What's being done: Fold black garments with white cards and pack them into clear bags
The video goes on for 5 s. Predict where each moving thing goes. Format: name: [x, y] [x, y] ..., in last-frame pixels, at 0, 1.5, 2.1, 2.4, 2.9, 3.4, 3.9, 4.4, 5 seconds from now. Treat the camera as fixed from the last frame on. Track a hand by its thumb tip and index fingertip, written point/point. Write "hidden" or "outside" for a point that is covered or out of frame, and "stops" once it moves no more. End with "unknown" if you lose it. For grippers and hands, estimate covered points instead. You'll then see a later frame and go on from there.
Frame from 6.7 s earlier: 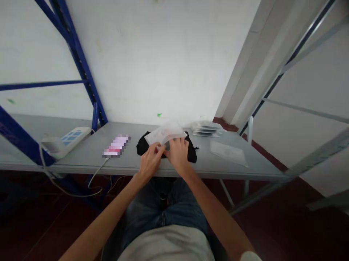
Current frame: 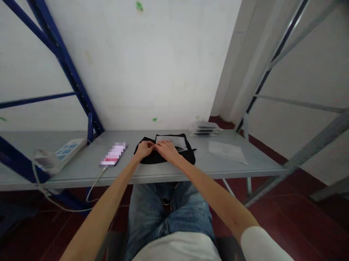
left hand: [155, 146]/[156, 147] [163, 166]/[161, 153] stops
right hand: [157, 149]/[155, 148] [173, 162]/[174, 151] [176, 160]/[175, 152] stops

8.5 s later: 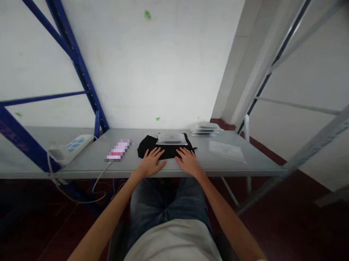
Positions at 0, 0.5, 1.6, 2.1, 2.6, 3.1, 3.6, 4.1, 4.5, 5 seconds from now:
clear plastic bag: [172, 138] [172, 138] [172, 138] [171, 138] [194, 117] [203, 122] [204, 123] stops
black garment: [172, 140] [172, 140] [172, 140] [170, 140] [192, 119] [203, 123] [204, 124] hidden hidden hidden
left hand: [165, 162]/[165, 151] [165, 162]/[165, 151] [166, 162]/[165, 151] [166, 162]/[165, 151] [165, 161]/[165, 151] [165, 161]/[166, 152] [165, 159]/[165, 150] [161, 134]/[160, 133] [159, 133]/[160, 128] [148, 140]/[148, 139]
right hand: [176, 157]/[176, 150] [176, 157]/[176, 150] [178, 152]/[177, 144] [174, 143]/[170, 137] [197, 122]/[192, 117] [213, 126]/[209, 120] [209, 127]/[206, 121] [186, 137]/[183, 135] [188, 135]/[186, 134] [187, 151]/[183, 149]

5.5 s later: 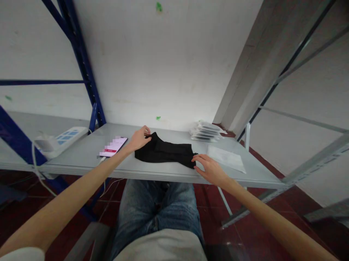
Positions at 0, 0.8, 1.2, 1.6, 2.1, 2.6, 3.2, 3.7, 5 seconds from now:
black garment: [165, 152] [168, 152] [168, 147] [168, 147] [169, 146] [178, 148] [179, 148] [180, 147] [170, 151]
left hand: [150, 138]/[150, 133] [144, 152]/[145, 153] [149, 139]/[148, 140] [148, 142]/[145, 144] [148, 133]/[146, 134] [175, 137]/[171, 131] [147, 145]/[147, 141] [166, 155]/[158, 155] [162, 157]/[166, 151]
right hand: [195, 165]/[190, 162] [198, 161]/[193, 161] [194, 142]/[193, 145] [191, 141]/[189, 140] [146, 154]/[157, 142] [172, 166]/[175, 153] [159, 142]/[163, 135] [160, 140]/[162, 133] [174, 152]/[176, 145]

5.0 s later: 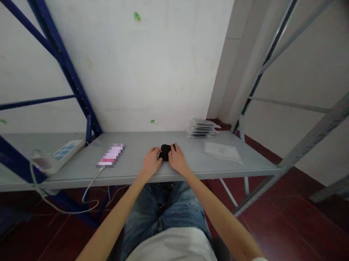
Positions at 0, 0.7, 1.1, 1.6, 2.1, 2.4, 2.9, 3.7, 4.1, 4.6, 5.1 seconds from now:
clear plastic bag: [223, 152] [224, 152] [218, 149] [197, 149] [190, 140] [167, 150] [166, 150] [167, 152] [167, 148] [168, 150] [166, 148]
left hand: [159, 158]/[162, 152] [169, 162]/[170, 148] [177, 158]/[177, 148] [165, 161]/[165, 150] [160, 159]/[159, 147] [160, 158]/[162, 149] [154, 156]/[155, 156] [161, 157]/[162, 157] [149, 151]/[149, 152] [155, 159]/[153, 159] [152, 157]/[153, 157]
right hand: [170, 152]/[172, 145] [203, 154]/[204, 146] [219, 157]/[217, 154] [196, 157]/[196, 157] [198, 144]/[197, 146] [172, 156]/[171, 158] [180, 154]/[178, 154] [176, 154]/[175, 156] [188, 147]/[185, 149] [186, 147]/[184, 149] [181, 151]/[175, 149]

